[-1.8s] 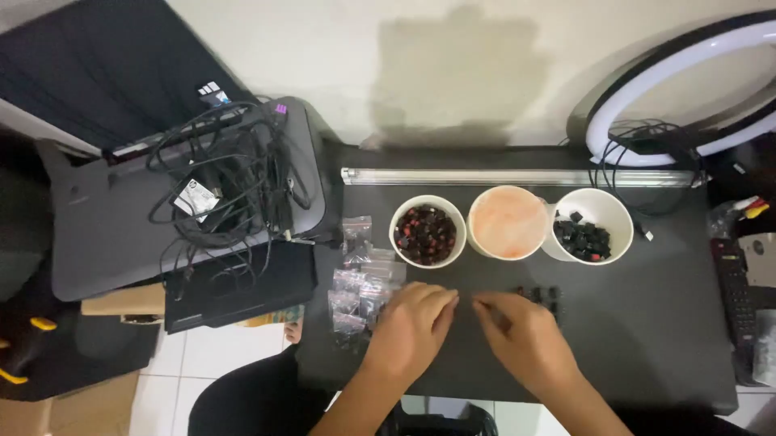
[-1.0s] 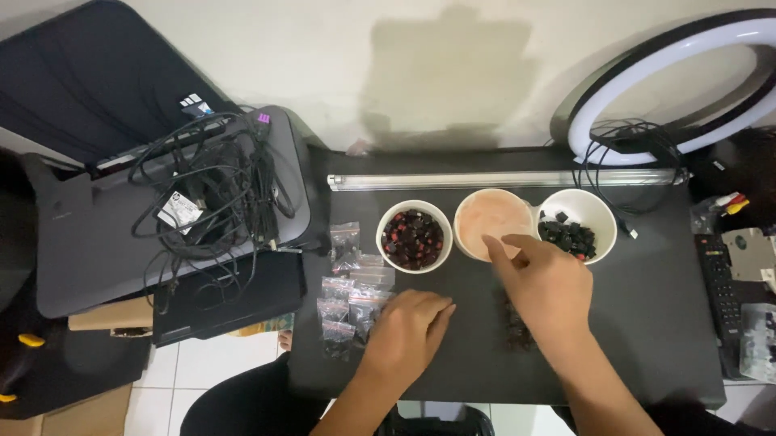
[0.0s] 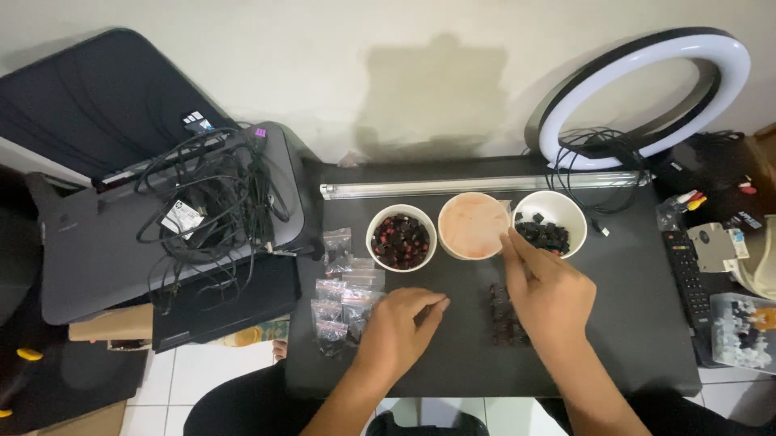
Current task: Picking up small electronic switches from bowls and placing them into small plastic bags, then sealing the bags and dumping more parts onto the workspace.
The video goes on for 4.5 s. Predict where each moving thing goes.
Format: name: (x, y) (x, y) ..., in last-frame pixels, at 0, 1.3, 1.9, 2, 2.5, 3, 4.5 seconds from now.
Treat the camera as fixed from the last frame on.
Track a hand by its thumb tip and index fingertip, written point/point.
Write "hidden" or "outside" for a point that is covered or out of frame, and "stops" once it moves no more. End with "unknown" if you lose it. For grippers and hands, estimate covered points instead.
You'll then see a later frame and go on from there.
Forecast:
small clear zip bag: (497, 225) (457, 312) (458, 315) (448, 307) (447, 312) (451, 311) (460, 313)
left hand: (445, 306)/(446, 299) (452, 317)/(449, 297) (452, 319)/(452, 296) (452, 320)/(447, 294) (453, 323)/(451, 300) (455, 325)/(450, 297) (468, 328)/(465, 297)
right hand: (508, 244)/(514, 236) (472, 304)/(465, 300) (470, 305)/(454, 293) (470, 307)/(460, 286) (461, 315)/(453, 303) (466, 316)/(463, 301) (497, 295)/(503, 293)

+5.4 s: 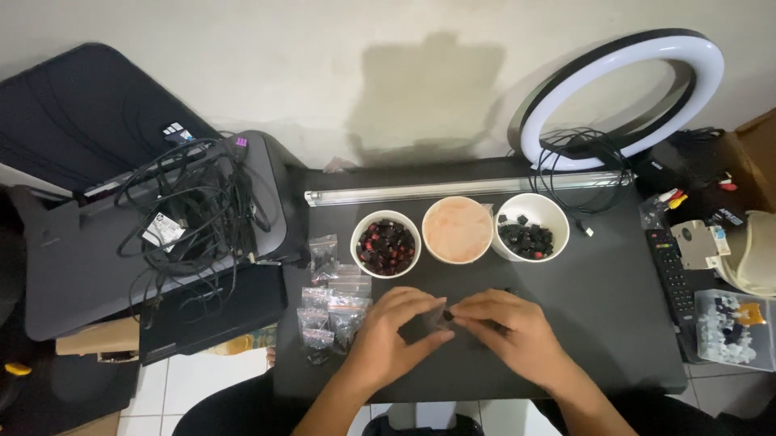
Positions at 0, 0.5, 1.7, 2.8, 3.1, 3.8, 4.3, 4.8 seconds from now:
small dark switch: hidden hidden (474, 306) (446, 313) hidden hidden hidden hidden
small dark switch: (484, 319) (484, 319) (484, 319) (484, 319) (484, 319) (475, 317) (454, 306) (444, 315)
right hand: (461, 323)/(452, 311) (464, 323)/(453, 314) (473, 309)/(476, 307) (457, 322)/(449, 308) (478, 299)/(473, 284) (477, 322)/(479, 322) (466, 318)/(459, 303) (459, 326)/(450, 307)

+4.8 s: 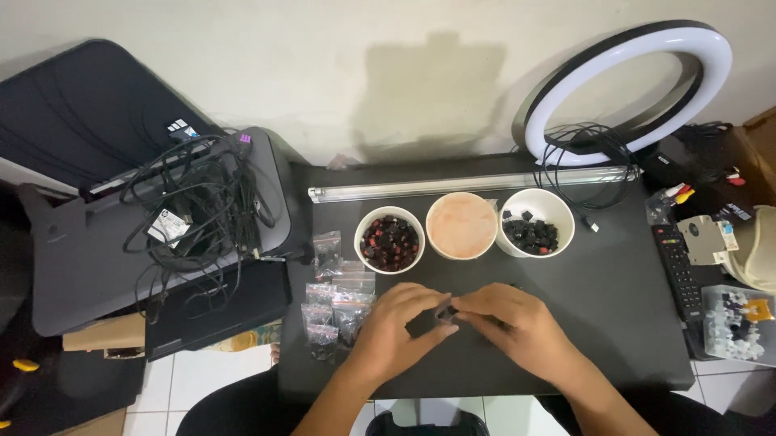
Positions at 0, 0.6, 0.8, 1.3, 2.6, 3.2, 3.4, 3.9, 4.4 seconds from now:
small dark switch: (490, 327) (490, 327) (490, 327) (486, 325) (448, 312) hidden hidden hidden hidden
small dark switch: (491, 339) (491, 339) (491, 339) (491, 339) hidden hidden (493, 338) (468, 310) (446, 314)
right hand: (463, 321)/(455, 302) (475, 307)/(466, 297) (494, 313)/(509, 320) (491, 330)/(486, 326) (462, 321)/(452, 304) (486, 341)/(487, 328) (495, 346)/(499, 343) (476, 317)/(467, 308) (468, 323)/(455, 312)

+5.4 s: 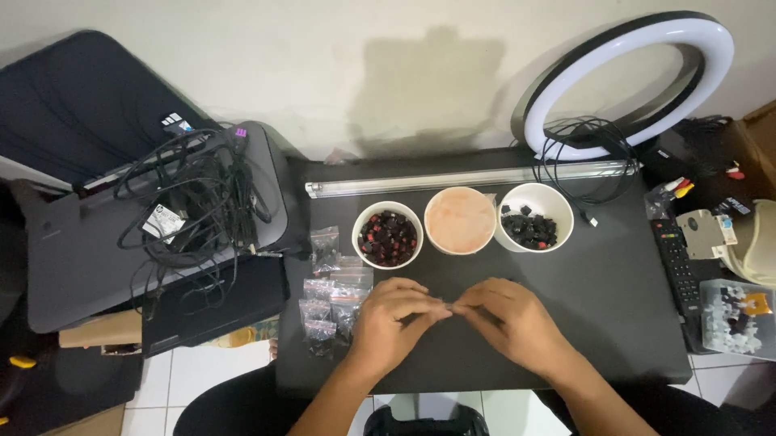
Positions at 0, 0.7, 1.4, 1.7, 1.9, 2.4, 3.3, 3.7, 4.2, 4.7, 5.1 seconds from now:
small clear zip bag: (445, 310) (447, 297) (446, 302) (447, 302) (445, 302) (443, 304) (440, 288) (424, 286) (337, 258) (325, 264) (335, 258)
left hand: (443, 311)/(447, 311) (432, 302)/(444, 284) (434, 300)/(434, 301) (439, 302)/(440, 303) (439, 301)/(438, 302) (436, 300)/(440, 302) (442, 308)/(431, 288) (424, 318)/(414, 288) (336, 284)/(322, 251) (328, 274)/(317, 247) (329, 267)/(335, 247)
right hand: (457, 314)/(456, 306) (461, 302)/(459, 279) (460, 302)/(458, 291) (459, 305)/(454, 306) (455, 302)/(454, 305) (452, 307)/(450, 304) (452, 307)/(444, 297) (437, 308)/(432, 299) (349, 302)/(360, 260) (353, 287)/(341, 272) (371, 295)/(346, 265)

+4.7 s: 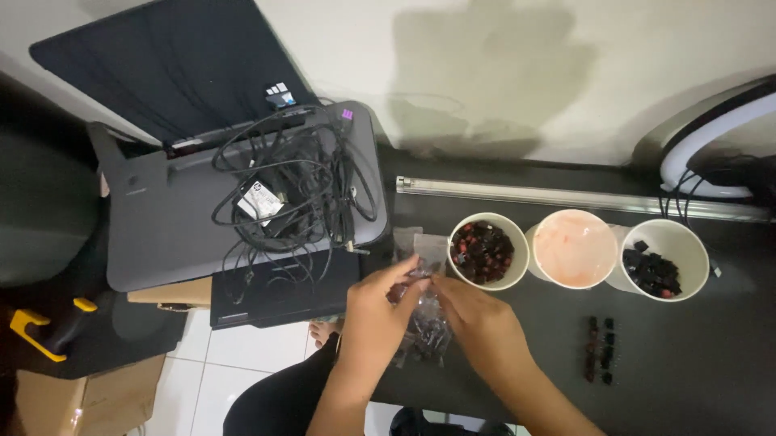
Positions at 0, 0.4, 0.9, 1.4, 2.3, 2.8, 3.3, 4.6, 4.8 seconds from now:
small clear zip bag: (421, 274) (425, 266) (428, 267) (436, 259) stops
small clear zip bag: hidden hidden hidden hidden hidden (596, 256) (595, 263) (550, 320) (549, 331)
left hand: (426, 287)/(417, 255) (421, 277)/(429, 255) (406, 290)/(428, 267) (469, 295)/(478, 278) (530, 337)/(529, 326) (535, 337)/(532, 331) (543, 344)/(540, 333) (546, 365)/(525, 291) (546, 365)/(537, 314)
right hand: (443, 302)/(433, 283) (453, 309)/(431, 274) (446, 303)/(430, 270) (491, 312)/(484, 285) (624, 323)/(618, 308) (588, 283)/(596, 281) (622, 288)/(617, 297) (579, 328)/(575, 341) (573, 333)/(567, 351)

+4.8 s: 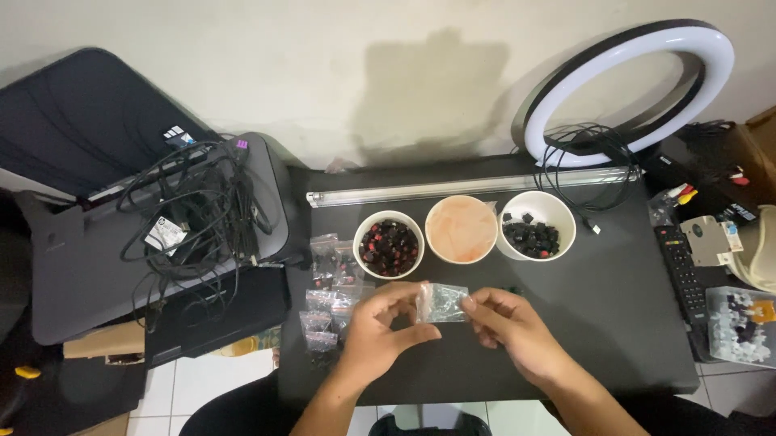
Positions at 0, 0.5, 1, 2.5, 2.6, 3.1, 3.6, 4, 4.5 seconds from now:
small clear zip bag: (443, 303) (440, 317) (434, 324) (441, 321) stops
small dark switch: (502, 292) (502, 292) (502, 292) hidden hidden (503, 292) (496, 294) (484, 293) (459, 315)
left hand: (436, 333)/(427, 289) (441, 349)/(434, 297) (449, 346)/(436, 309) (453, 338)/(449, 305) (454, 338)/(448, 305) (459, 342)/(451, 308) stops
right hand: (467, 301)/(468, 319) (457, 313)/(462, 333) (453, 338)/(444, 320) (457, 329)/(448, 312) (462, 326)/(452, 305) (510, 299)/(509, 294) (499, 303)/(502, 295) (487, 301)/(491, 296) (470, 328)/(465, 313)

